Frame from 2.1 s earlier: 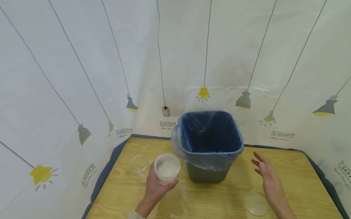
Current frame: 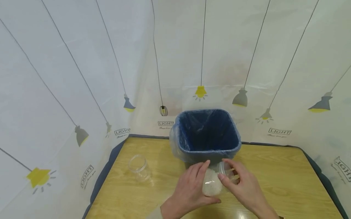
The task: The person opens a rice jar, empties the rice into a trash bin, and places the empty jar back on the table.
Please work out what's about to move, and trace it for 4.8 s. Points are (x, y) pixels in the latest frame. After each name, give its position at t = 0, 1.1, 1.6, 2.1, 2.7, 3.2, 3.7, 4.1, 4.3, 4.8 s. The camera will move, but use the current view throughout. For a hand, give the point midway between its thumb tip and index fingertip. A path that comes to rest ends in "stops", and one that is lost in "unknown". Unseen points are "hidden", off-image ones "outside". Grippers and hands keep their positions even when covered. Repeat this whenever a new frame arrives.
right hand: (219, 164) (220, 162) (218, 163) (221, 164) (218, 165) (220, 172) (224, 164) (222, 163) (220, 163) (220, 166)

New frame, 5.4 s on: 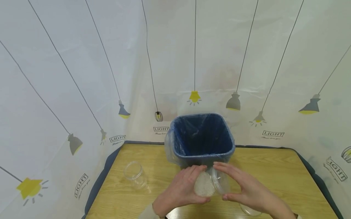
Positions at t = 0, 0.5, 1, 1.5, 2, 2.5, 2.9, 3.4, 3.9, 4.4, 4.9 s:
clear screw-on jar lid: (220, 181) (219, 180) (220, 178) (220, 179) (219, 180) (219, 179) (219, 179) (219, 183) (218, 183) (219, 178) (227, 178)
right hand: (216, 178) (218, 168) (216, 170) (215, 173) (215, 176) (216, 167) (214, 171) (214, 177) (213, 178) (213, 170) (222, 171)

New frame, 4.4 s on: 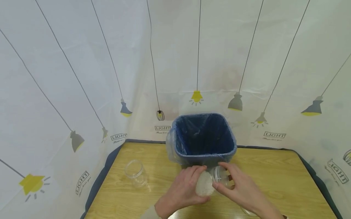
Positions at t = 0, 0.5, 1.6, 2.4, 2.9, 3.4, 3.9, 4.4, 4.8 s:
clear plastic rice jar: (206, 183) (208, 181) (204, 178) (204, 177) (203, 177) (200, 175) (190, 174) (172, 162) (169, 145)
clear screw-on jar lid: (220, 178) (229, 178) (225, 202) (228, 204) stops
left hand: (207, 179) (205, 179) (202, 176) (202, 175) (201, 175) (197, 173) (188, 172) (172, 161) (168, 144)
right hand: (214, 169) (223, 171) (220, 198) (231, 163) (229, 134) stops

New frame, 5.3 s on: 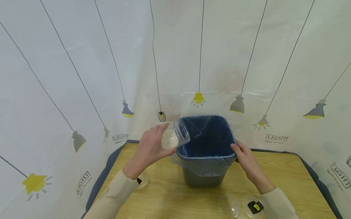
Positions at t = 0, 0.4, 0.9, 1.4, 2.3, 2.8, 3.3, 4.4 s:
left hand: (173, 136) (176, 131) stops

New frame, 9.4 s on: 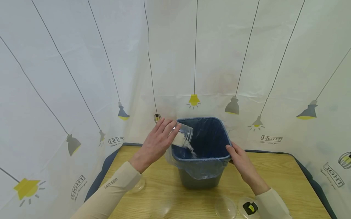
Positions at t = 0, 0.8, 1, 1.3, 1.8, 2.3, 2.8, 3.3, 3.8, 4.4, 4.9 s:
clear plastic rice jar: (181, 134) (181, 136) (182, 136) (183, 138) (185, 139) (187, 139) (187, 139) (186, 138) (181, 136) (160, 146) (154, 170)
left hand: (175, 128) (175, 130) (175, 131) (175, 133) (178, 135) (179, 136) (179, 135) (178, 135) (175, 132) (160, 145) (159, 167)

